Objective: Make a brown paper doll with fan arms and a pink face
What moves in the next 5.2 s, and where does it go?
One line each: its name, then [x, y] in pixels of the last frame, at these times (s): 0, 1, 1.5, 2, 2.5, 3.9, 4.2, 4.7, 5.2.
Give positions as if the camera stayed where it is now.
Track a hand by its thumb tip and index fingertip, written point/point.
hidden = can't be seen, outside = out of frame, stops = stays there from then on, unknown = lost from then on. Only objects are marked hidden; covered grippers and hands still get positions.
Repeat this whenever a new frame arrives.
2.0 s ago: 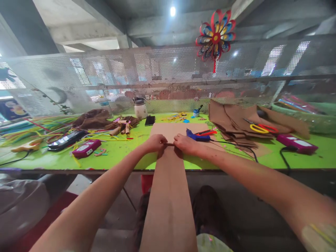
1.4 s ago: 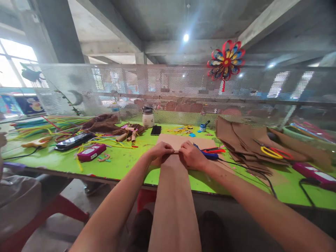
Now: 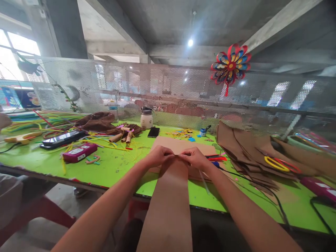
long brown paper strip: [170, 200] [168, 198] [176, 195] [168, 199] [212, 205] [170, 219] [170, 221] [167, 208] [168, 207]
left hand: [174, 157]/[174, 160] [169, 154]/[165, 157] [171, 153]/[172, 154] unknown
right hand: [178, 157]/[178, 161] [181, 154]/[184, 159] [186, 152]/[180, 147] [182, 148]/[182, 150] unknown

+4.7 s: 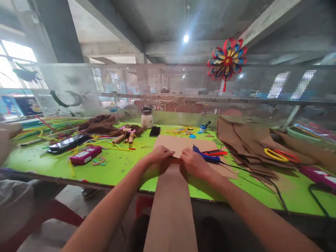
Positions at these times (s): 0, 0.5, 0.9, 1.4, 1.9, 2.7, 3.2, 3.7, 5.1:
long brown paper strip: [172, 202] [172, 200] [174, 199] [176, 200] [179, 200] [179, 201] [184, 197] [159, 93] [169, 202]
left hand: [175, 152]/[168, 160] [175, 158]/[171, 163] [176, 156]/[174, 161] [175, 158]/[176, 161] [175, 160]/[171, 166] [172, 159]/[172, 163] [175, 159]/[176, 158] [178, 158]/[180, 160] unknown
right hand: [185, 160]/[183, 162] [182, 160]/[178, 155] [180, 159]/[179, 161] [181, 157]/[184, 163] [181, 159]/[181, 163] [187, 158]/[185, 164] [186, 163]/[178, 155] [181, 151]/[179, 155] [181, 159]/[177, 161]

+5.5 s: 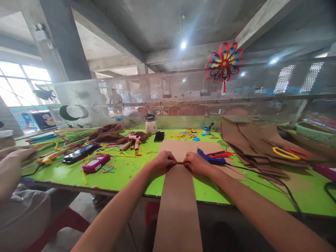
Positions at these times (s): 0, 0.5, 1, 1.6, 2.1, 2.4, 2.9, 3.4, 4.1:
long brown paper strip: [178, 205] [179, 207] [179, 208] [184, 202] [185, 200] [186, 197] [189, 199] [193, 201] [193, 200]
left hand: [175, 163]/[176, 164] [172, 164]/[175, 165] [169, 165]/[173, 167] [180, 157]/[174, 164] [179, 158]/[177, 163] [180, 157]/[180, 162] [180, 159]/[175, 166] [182, 161]/[178, 167] [178, 160]/[173, 166]
right hand: [186, 163]/[184, 165] [189, 167]/[187, 167] [190, 166]/[187, 167] [186, 159]/[184, 162] [184, 158]/[182, 157] [184, 156]/[184, 159] [185, 157]/[187, 162] [184, 158]/[187, 161] [188, 155]/[192, 158]

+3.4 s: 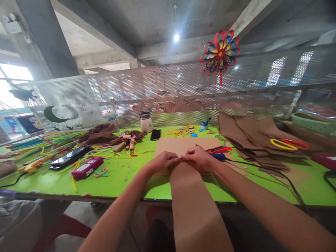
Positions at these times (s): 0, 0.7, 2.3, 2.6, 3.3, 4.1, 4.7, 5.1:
long brown paper strip: [193, 202] [194, 201] [198, 203] [174, 208] [181, 214] [185, 217] [186, 219] [187, 214]
left hand: [180, 161]/[176, 167] [176, 159]/[171, 165] [184, 162]/[187, 163] [168, 150]/[171, 152] [178, 163]/[178, 164] [175, 162]/[178, 163] [169, 165]/[177, 165] [173, 163]/[177, 163]
right hand: [182, 157]/[185, 159] [186, 153]/[190, 156] [186, 160]/[183, 159] [183, 155]/[183, 156] [184, 162]/[181, 162] [188, 162]/[183, 163] [191, 167]/[188, 165] [190, 164]/[188, 165]

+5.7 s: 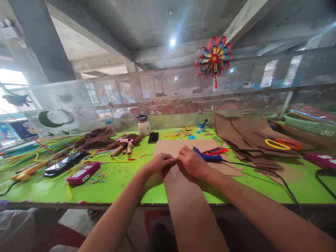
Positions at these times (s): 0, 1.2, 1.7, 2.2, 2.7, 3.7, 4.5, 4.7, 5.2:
long brown paper strip: [188, 203] [188, 204] [189, 206] [187, 205] [185, 204] [192, 203] [189, 202] [177, 201] [224, 212]
left hand: [175, 160]/[173, 167] [176, 161]/[173, 168] [177, 163]/[174, 170] [180, 164]/[178, 169] [178, 164]/[172, 170] [174, 163]/[170, 169] [176, 160]/[177, 165] [179, 163]/[183, 164] [172, 152]/[174, 155]
right hand: [182, 160]/[180, 164] [181, 157]/[187, 163] [180, 162]/[182, 166] [179, 161]/[181, 165] [181, 161]/[183, 164] [184, 157]/[188, 160] [183, 163]/[175, 159] [183, 162]/[179, 163] [177, 162]/[184, 167]

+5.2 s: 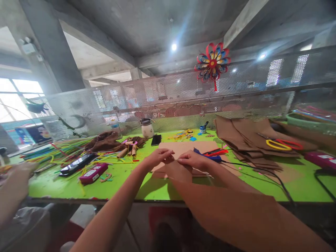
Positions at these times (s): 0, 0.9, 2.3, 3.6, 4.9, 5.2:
long brown paper strip: [220, 209] [189, 213] [185, 222] [181, 205] [192, 203] [192, 207]
left hand: [172, 153]/[174, 156] [175, 166]/[174, 167] [173, 171]/[172, 172] [179, 161]/[177, 165] [178, 159]/[179, 161] [179, 158]/[179, 160]
right hand: [177, 162]/[184, 167] [186, 165]/[185, 168] [186, 171]/[186, 170] [180, 163]/[188, 169] [183, 155]/[188, 162] [184, 153]/[191, 161]

